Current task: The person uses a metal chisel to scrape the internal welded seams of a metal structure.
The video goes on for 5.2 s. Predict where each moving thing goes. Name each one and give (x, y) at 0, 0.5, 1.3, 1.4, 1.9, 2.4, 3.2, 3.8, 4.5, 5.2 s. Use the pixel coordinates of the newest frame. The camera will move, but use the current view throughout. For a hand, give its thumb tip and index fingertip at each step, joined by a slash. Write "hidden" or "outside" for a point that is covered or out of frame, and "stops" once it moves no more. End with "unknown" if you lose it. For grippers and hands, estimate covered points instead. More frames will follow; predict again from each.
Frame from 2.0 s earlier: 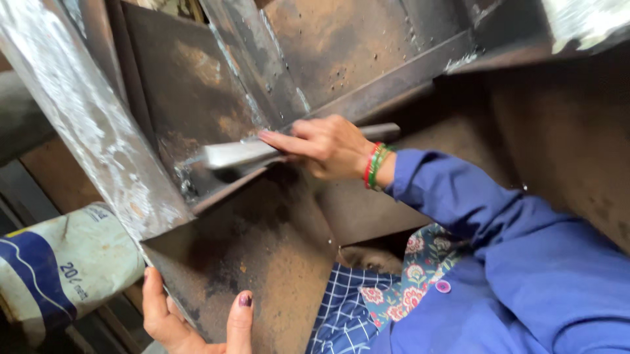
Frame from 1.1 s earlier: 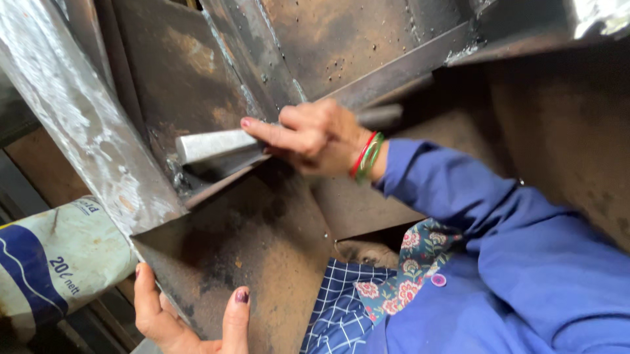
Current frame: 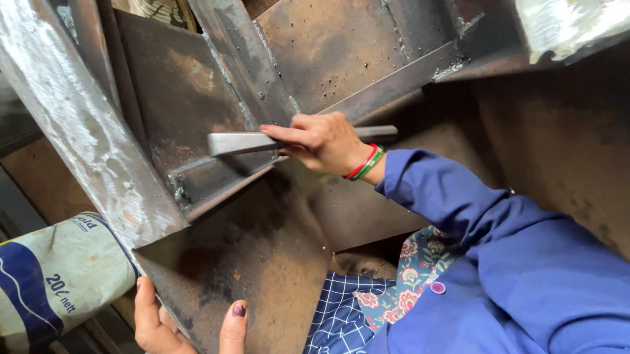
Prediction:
metal chisel: (299, 139) (298, 133) (270, 138) (299, 135) (295, 135) (267, 136) (283, 146) (264, 134) (298, 131) (237, 145)
right hand: (280, 152)/(260, 126) (280, 146)/(255, 123) (271, 145)/(245, 125) (280, 146)/(256, 125) (277, 145)/(251, 123) (272, 145)/(242, 125) (263, 158)/(242, 129) (254, 147)/(233, 119) (260, 146)/(241, 119) (218, 145)/(198, 111)

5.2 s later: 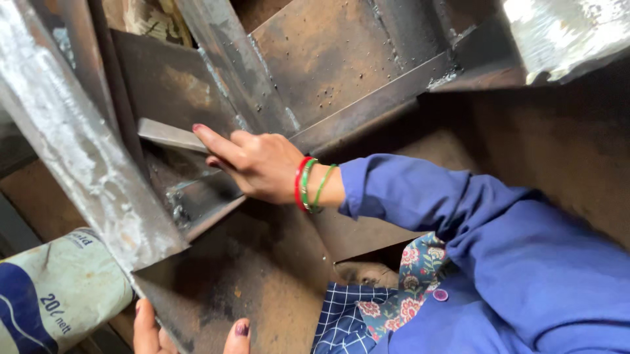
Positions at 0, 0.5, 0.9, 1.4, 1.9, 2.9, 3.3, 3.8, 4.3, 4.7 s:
metal chisel: (234, 151) (207, 118) (221, 139) (252, 185) (232, 106) (287, 166) (263, 174) (264, 174) (249, 178) (255, 177)
left hand: (232, 314)/(143, 286) (227, 314)/(132, 304) (232, 312)/(137, 299) (229, 317)/(136, 303) (237, 313)/(145, 298) (237, 313)/(141, 296) (236, 313)/(140, 296) stops
right hand: (216, 152)/(196, 118) (220, 142)/(201, 99) (224, 153)/(187, 118) (257, 195)/(205, 161) (223, 123)/(195, 84) (263, 187)/(233, 167) (239, 203)/(208, 181) (247, 189)/(220, 171) (226, 202)/(194, 178) (221, 191)/(201, 172)

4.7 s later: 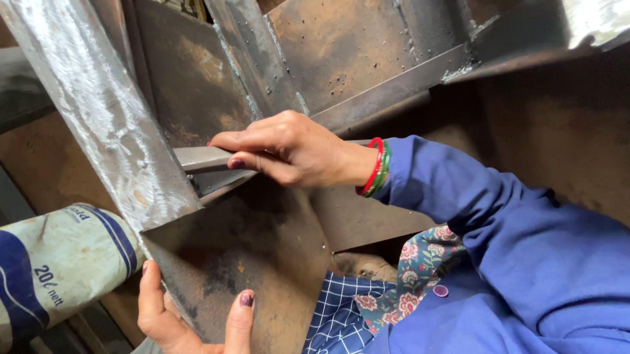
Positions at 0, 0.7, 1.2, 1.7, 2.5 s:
metal chisel: (276, 153) (293, 144) (299, 139) (285, 145) (326, 123)
left hand: (242, 293)/(146, 268) (249, 294)/(154, 263) (250, 291)/(160, 263) (249, 291)/(153, 265) (233, 299)/(142, 269)
right hand: (242, 165)/(223, 144) (249, 185)/(217, 155) (276, 172)/(253, 145) (258, 163)/(234, 143) (314, 130)/(301, 106)

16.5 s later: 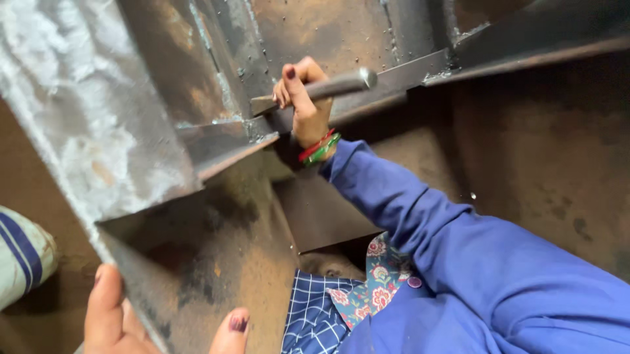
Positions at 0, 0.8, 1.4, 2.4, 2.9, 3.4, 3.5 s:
metal chisel: (310, 92) (292, 234) (313, 188) (371, 269) (357, 170) (338, 119) (352, 110)
left hand: (228, 302)/(119, 249) (221, 284)/(108, 282) (239, 342)/outside (388, 269)/(375, 234) (380, 187)/(361, 144) (333, 141)/(328, 125) (341, 130)/(337, 119)
right hand: (299, 63)/(301, 83) (273, 253)/(283, 240) (306, 210)/(304, 204) (460, 344)/(467, 331) unknown

